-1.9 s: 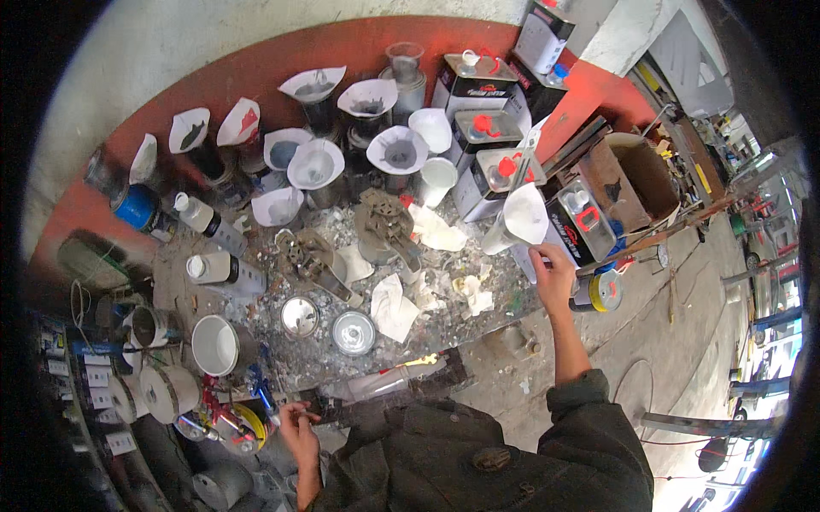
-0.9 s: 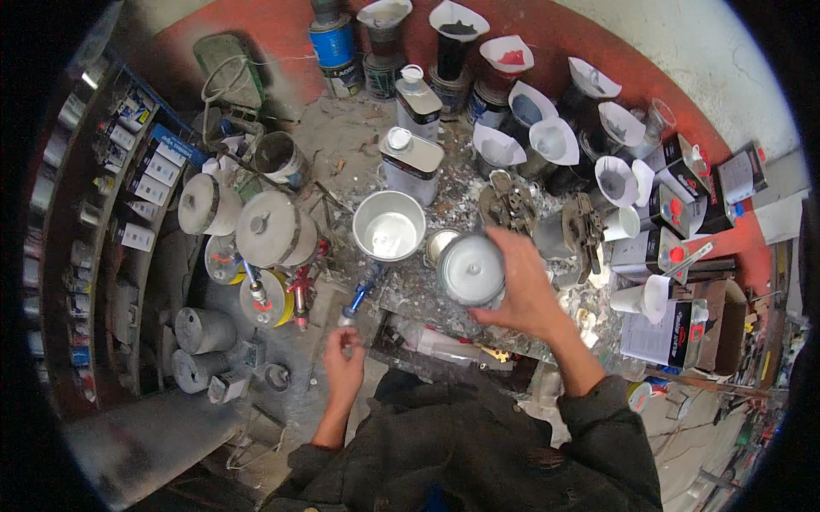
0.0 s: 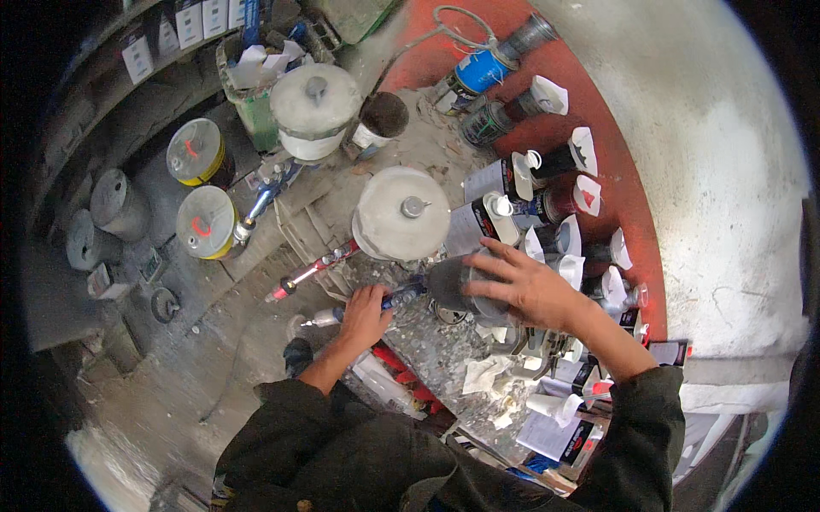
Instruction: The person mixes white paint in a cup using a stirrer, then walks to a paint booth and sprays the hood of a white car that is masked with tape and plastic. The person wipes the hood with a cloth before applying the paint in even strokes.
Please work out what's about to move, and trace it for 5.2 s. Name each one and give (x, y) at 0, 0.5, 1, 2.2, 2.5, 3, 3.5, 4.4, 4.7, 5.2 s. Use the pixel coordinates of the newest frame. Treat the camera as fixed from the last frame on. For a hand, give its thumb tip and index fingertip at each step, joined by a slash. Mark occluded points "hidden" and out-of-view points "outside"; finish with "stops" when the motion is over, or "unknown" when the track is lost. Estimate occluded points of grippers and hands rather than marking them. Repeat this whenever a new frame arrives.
blue spray gun with gray cup: (414, 288) (413, 291) (402, 295) (378, 291) (330, 428) outside outside outside outside hidden
round gray cup lid: (486, 283) (484, 284) (471, 283) (461, 279) (408, 447) outside outside hidden outside outside
left hand: (388, 313)/(385, 292) (387, 313)/(388, 296) (393, 303)/(377, 297) (361, 289)/(351, 281) (320, 404)/(304, 402) (320, 501)/(312, 497) outside outside outside unknown
right hand: (510, 312)/(465, 280) (507, 303)/(461, 281) (451, 316)/(460, 247) (436, 319)/(473, 255) (409, 465)/(396, 431) outside outside outside outside outside

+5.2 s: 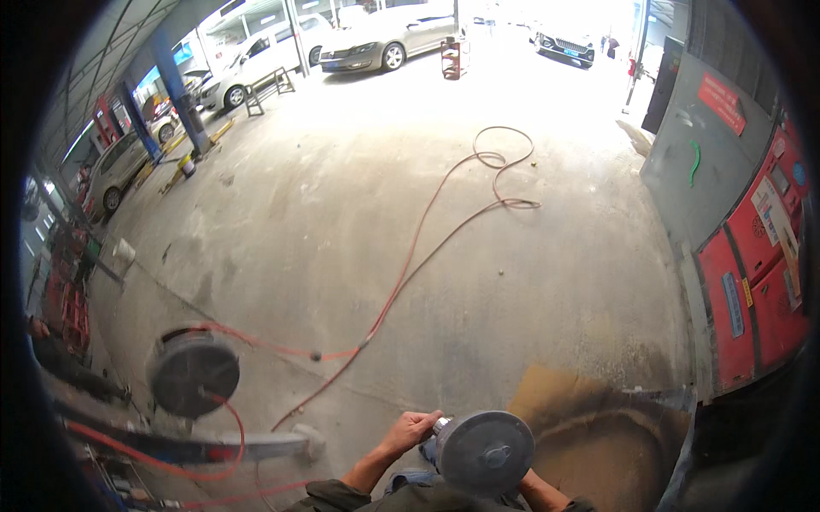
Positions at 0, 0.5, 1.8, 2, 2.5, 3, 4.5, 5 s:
blue spray gun with gray cup: (438, 444) (502, 241) (582, 104) (580, 97) (585, 77) (603, 77) (631, 82) (654, 92)
round gray cup lid: (489, 453) (544, 249) (600, 113) (596, 104) (590, 67) (615, 76) (631, 79) (655, 87)
left hand: (437, 412)/(440, 432) (490, 218)/(491, 233) (579, 93)/(578, 98) (577, 89)/(577, 93) (577, 73)/(582, 78) (594, 71)/(597, 75) (631, 82)/(630, 82) (652, 93)/(652, 94)
right hand: (485, 444)/(488, 450) (529, 263)/(532, 270) (598, 117)/(599, 119) (596, 107)/(597, 110) (589, 84)/(592, 87) (602, 78)/(603, 78) (652, 86)/(657, 89) (661, 88)/(661, 88)

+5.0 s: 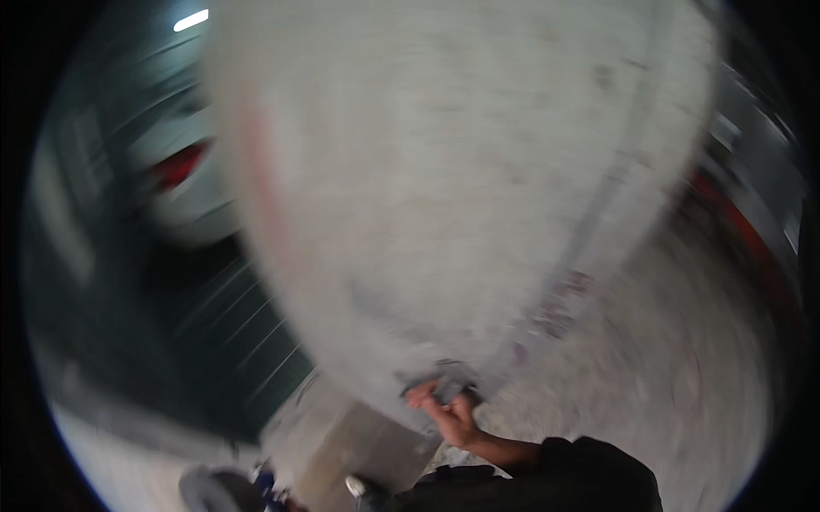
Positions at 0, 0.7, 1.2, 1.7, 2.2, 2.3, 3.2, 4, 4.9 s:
blue spray gun with gray cup: (265, 486) hidden hidden hidden (208, 208) (200, 218) (154, 336) (190, 238) (379, 114)
round gray cup lid: (205, 493) hidden hidden hidden hidden hidden (151, 375) (162, 262) (401, 110)
gray metal booth door: (455, 192) (494, 108) (670, 185) (672, 261) (419, 405) (245, 357) hidden hidden hidden
left hand: (310, 489)/(302, 488) (363, 117)/(367, 107) (404, 64)/(417, 56) (285, 129)/(309, 116) (212, 225)/(232, 219) (201, 219)/(221, 215) (155, 373)/(155, 392) (177, 220)/(186, 219) (283, 167)/(280, 174)
right hand: (427, 398)/(424, 398) (527, 354)/(505, 375) (395, 504)/outside (216, 480)/(215, 479) (186, 459)/(191, 460) (169, 418)/(172, 414) (78, 426)/(84, 433) (170, 257)/(177, 265) (367, 116)/(370, 116)

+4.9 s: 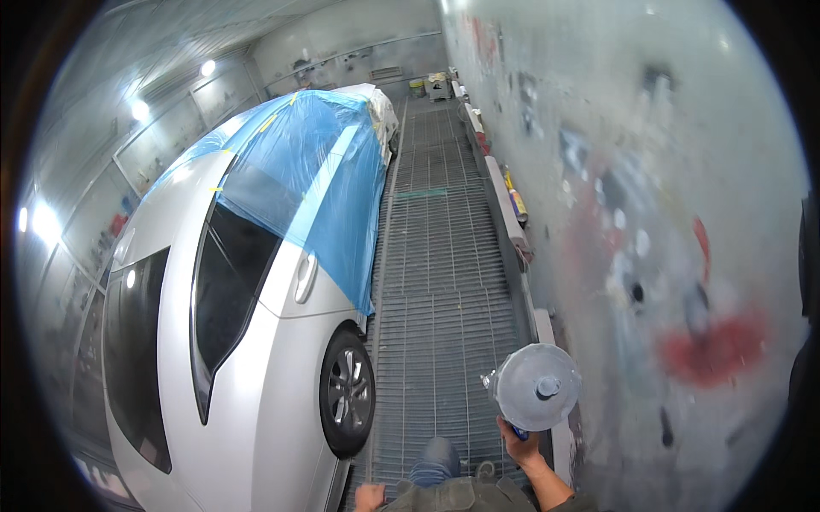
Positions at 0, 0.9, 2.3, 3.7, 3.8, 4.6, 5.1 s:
blue spray gun with gray cup: (512, 412) (462, 180) (440, 89) (400, 65) (397, 67) (363, 72) (360, 82)
round gray cup lid: (539, 387) (457, 167) (446, 80) (400, 55) (397, 56) (361, 66) (356, 75)
left hand: (383, 483)/(381, 486) (369, 259)/(373, 266) (403, 138)/(404, 142) (406, 101)/(407, 105) (403, 100)/(404, 103) (366, 97)/(367, 100) (356, 117)/(358, 119)
right hand: (498, 427)/(502, 424) (456, 182)/(460, 180) (438, 90)/(441, 91) (400, 67)/(401, 68) (397, 67)/(399, 69) (364, 73)/(365, 72) (361, 83)/(362, 82)

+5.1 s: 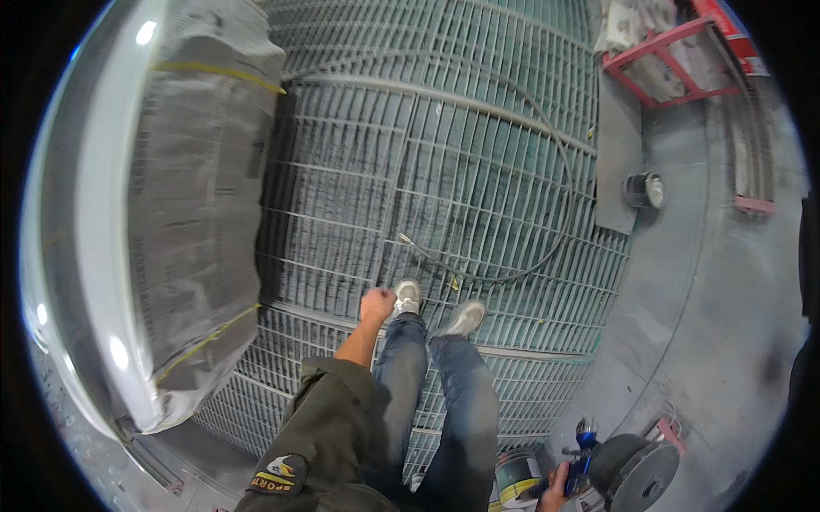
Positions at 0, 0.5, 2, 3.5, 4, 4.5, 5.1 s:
blue spray gun with gray cup: (588, 456) (567, 385) hidden hidden hidden hidden hidden
round gray cup lid: (646, 479) (614, 388) hidden hidden hidden hidden hidden
left hand: (395, 294)/(390, 295) (424, 251)/(421, 257) unknown
right hand: (563, 463)/(558, 473) (556, 401)/(558, 401) unknown

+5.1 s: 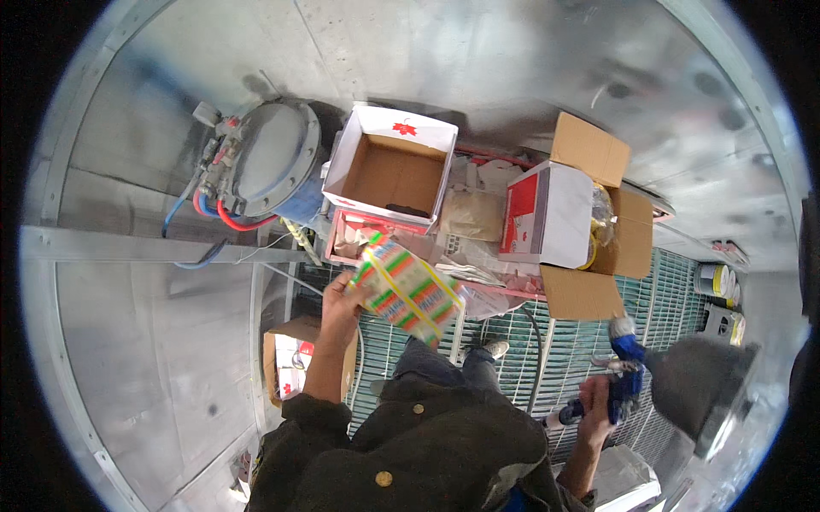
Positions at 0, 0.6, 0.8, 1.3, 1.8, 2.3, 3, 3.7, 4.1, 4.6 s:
blue spray gun with gray cup: (632, 367) (595, 366) (597, 397) (499, 454) (444, 387) (295, 385) (249, 431) (247, 398) (260, 384) (319, 433)
round gray cup lid: (728, 402) (715, 358) (716, 403) (571, 410) (544, 326) (250, 334) (207, 397) (203, 342) (203, 348) (345, 459)
dark air hose with metal coupler: (537, 358) (539, 465) (532, 485) (463, 480) (407, 468) (346, 454) (324, 465) (302, 475) (302, 463) (324, 488)
colorful striped plastic wrapper: (407, 291) (509, 409) (506, 441) (432, 507) outside (250, 463) (248, 470) (251, 458) (278, 435) (264, 415)
pale yellow tack cloth: hidden hidden hidden hidden hidden hidden hidden hidden (261, 401) (317, 432)
left hand: (369, 289)/(365, 282) (512, 371)/(516, 358) (513, 406)/(516, 389) (451, 491)/(445, 478) (319, 482)/(318, 474) (246, 461)/(245, 458) (255, 455)/(255, 450) (267, 451)/(265, 446) (279, 441)/(279, 440) (318, 434)/(312, 394)
right hand: (598, 378)/(590, 386) (556, 386)/(566, 383) (550, 415)/(565, 408) (475, 445)/(482, 428) (414, 408)/(435, 398) (299, 401)/(295, 389) (252, 449)/(244, 433) (261, 422)/(259, 418) (270, 406)/(270, 395) (317, 448)/(318, 442)

